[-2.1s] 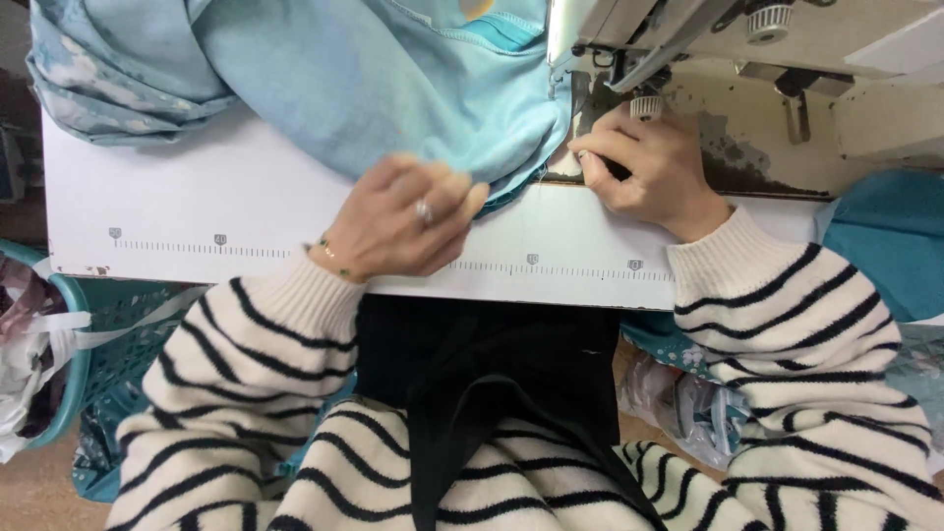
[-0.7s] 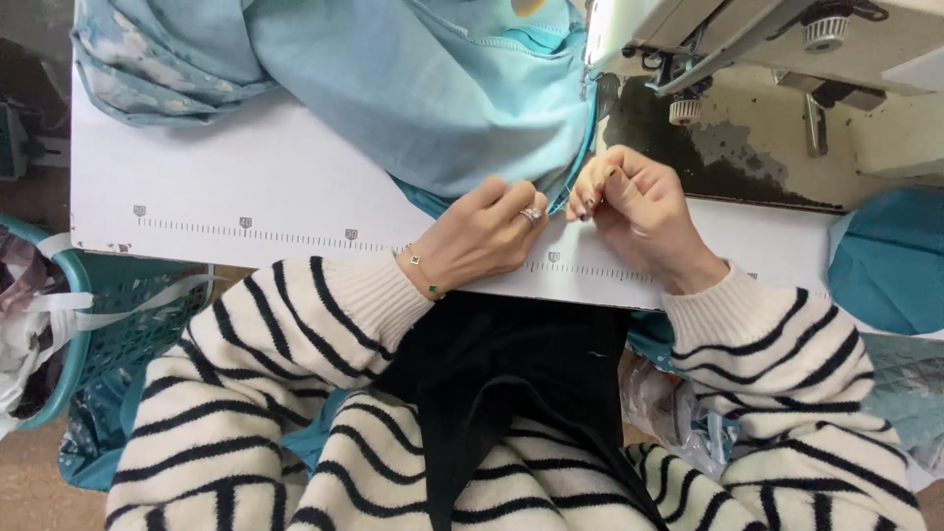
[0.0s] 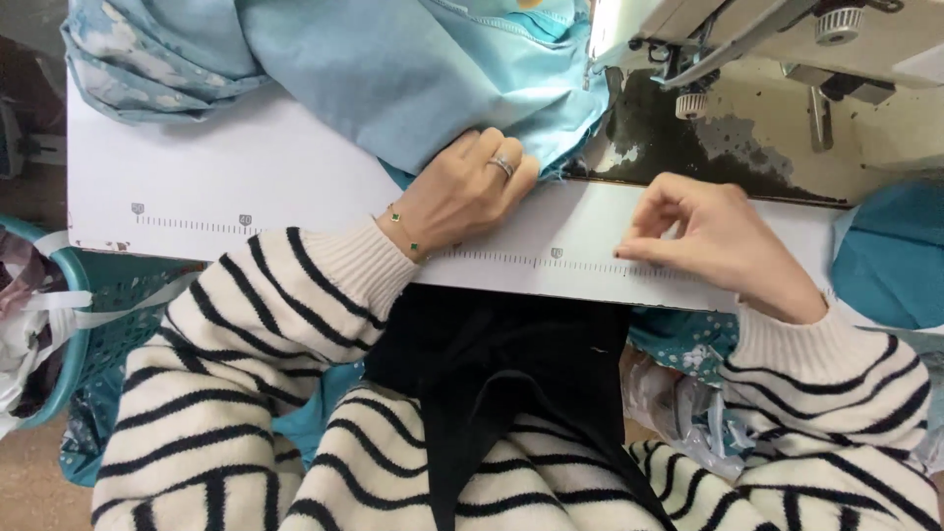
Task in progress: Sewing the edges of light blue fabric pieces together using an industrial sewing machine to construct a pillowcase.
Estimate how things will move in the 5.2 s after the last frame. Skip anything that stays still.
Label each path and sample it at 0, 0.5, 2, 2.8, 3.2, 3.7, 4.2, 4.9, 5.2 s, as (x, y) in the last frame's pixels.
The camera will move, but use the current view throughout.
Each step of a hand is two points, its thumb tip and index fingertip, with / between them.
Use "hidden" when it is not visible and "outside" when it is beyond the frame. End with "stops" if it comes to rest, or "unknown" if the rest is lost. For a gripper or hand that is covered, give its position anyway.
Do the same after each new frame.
light blue pillowcase fabric: (386, 77) (376, 75) (354, 78) (355, 80) (371, 80) (371, 87) (368, 85) (357, 59) (352, 61)
left hand: (519, 164)/(515, 174) (529, 144)/(538, 160) (543, 168)/(566, 115) (522, 105)/(532, 66) (539, 147)/(535, 158) (527, 194)/(540, 166) (547, 182)/(540, 142) (544, 79)/(500, 80) (542, 72)/(498, 69)
right hand: (614, 247)/(630, 231) (593, 121)/(585, 117) (561, 185)/(559, 171) (595, 150)/(588, 151) (576, 166)/(574, 162) (562, 142)/(575, 135) (596, 135)/(597, 153) (575, 95)/(571, 93) (574, 92)/(567, 93)

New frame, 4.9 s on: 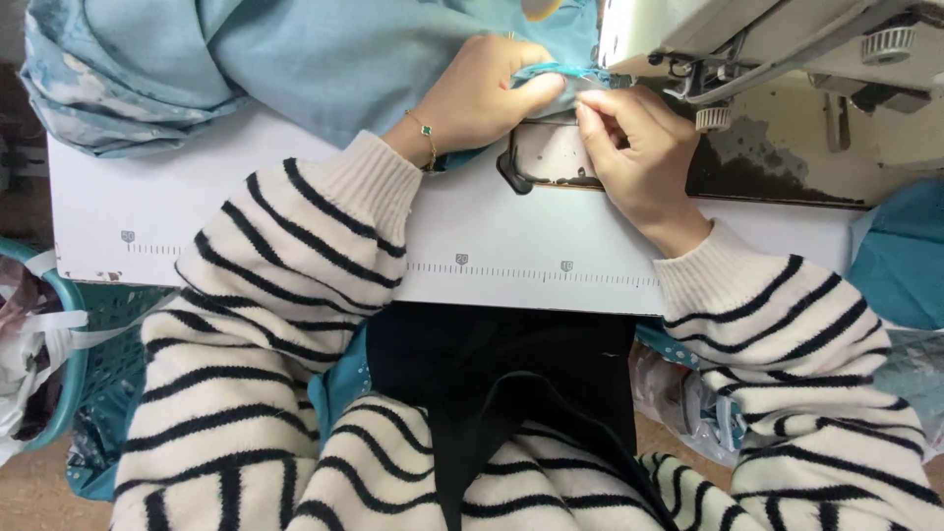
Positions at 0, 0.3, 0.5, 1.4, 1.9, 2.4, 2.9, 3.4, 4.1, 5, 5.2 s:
light blue pillowcase fabric: (354, 71) (349, 73) (349, 76) (357, 72) (353, 69) (366, 88) (357, 92) (356, 96) (361, 98) stops
left hand: (553, 84)/(507, 87) (550, 76)/(505, 75) (553, 79)/(505, 72) (551, 90)/(501, 98) (555, 154)/(534, 162) (540, 207)/(566, 167) (537, 210)/(566, 173) (537, 209)/(557, 171) (533, 215)/(554, 174) (548, 199)/(540, 165) (545, 135)/(537, 157)
right hand: (587, 102)/(582, 99) (586, 99)/(579, 99) (583, 98)/(581, 101) (583, 133)/(583, 139) (526, 243)/(514, 246) (577, 148)/(573, 153) (582, 142)/(581, 151) (580, 144)/(574, 147) (592, 134)/(599, 160) (575, 233)/(574, 231) (576, 235)/(582, 227)

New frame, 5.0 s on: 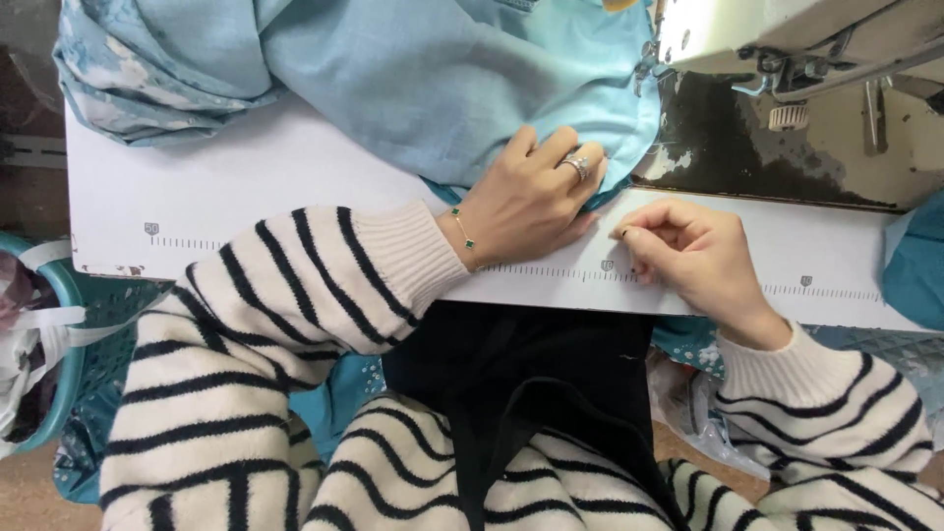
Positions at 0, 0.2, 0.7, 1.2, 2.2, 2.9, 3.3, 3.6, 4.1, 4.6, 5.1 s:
light blue pillowcase fabric: (413, 89) (416, 90) (405, 75) (417, 75) (417, 72) (416, 68) (413, 74) (411, 82) stops
left hand: (601, 203)/(592, 168) (602, 137)/(590, 160) (612, 84)/(556, 94) (610, 81)/(550, 99) (602, 108)/(548, 125) (600, 206)/(576, 207) (574, 206)/(593, 196) (569, 211)/(592, 200) (567, 220)/(580, 203) (572, 217)/(590, 202) (588, 194)/(575, 193)
right hand: (621, 237)/(620, 235) (623, 239)/(631, 231) (640, 101)/(634, 101) (632, 104)/(628, 121) (638, 143)/(635, 155) (632, 225)/(646, 207) (626, 176)/(622, 174) (624, 174)/(622, 174) (624, 180)/(620, 181) (641, 152)/(646, 164) (635, 186)/(631, 183)

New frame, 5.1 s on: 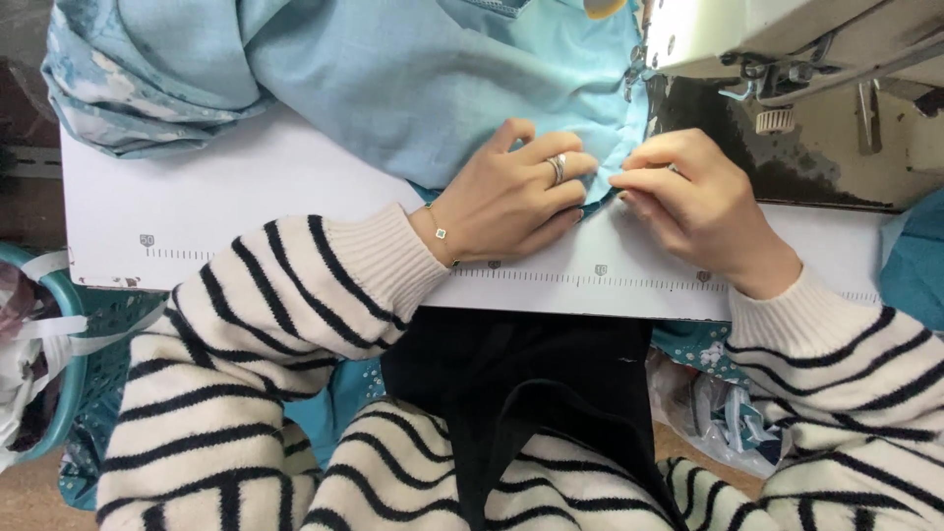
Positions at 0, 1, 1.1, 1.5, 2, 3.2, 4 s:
light blue pillowcase fabric: (395, 89) (390, 95) (388, 98) (393, 98) (404, 97) (423, 75) (443, 71)
left hand: (579, 197)/(567, 196) (565, 212)/(563, 196) (564, 211)/(561, 197) (559, 204)/(562, 210) (546, 187)/(567, 165) (593, 174)/(569, 175) (636, 166)/(618, 172)
right hand: (626, 188)/(622, 186) (614, 151)/(612, 166) (623, 140)/(623, 173) (603, 169)/(625, 196) (605, 195)/(606, 204) (659, 155)/(644, 156) (640, 189)/(635, 183)

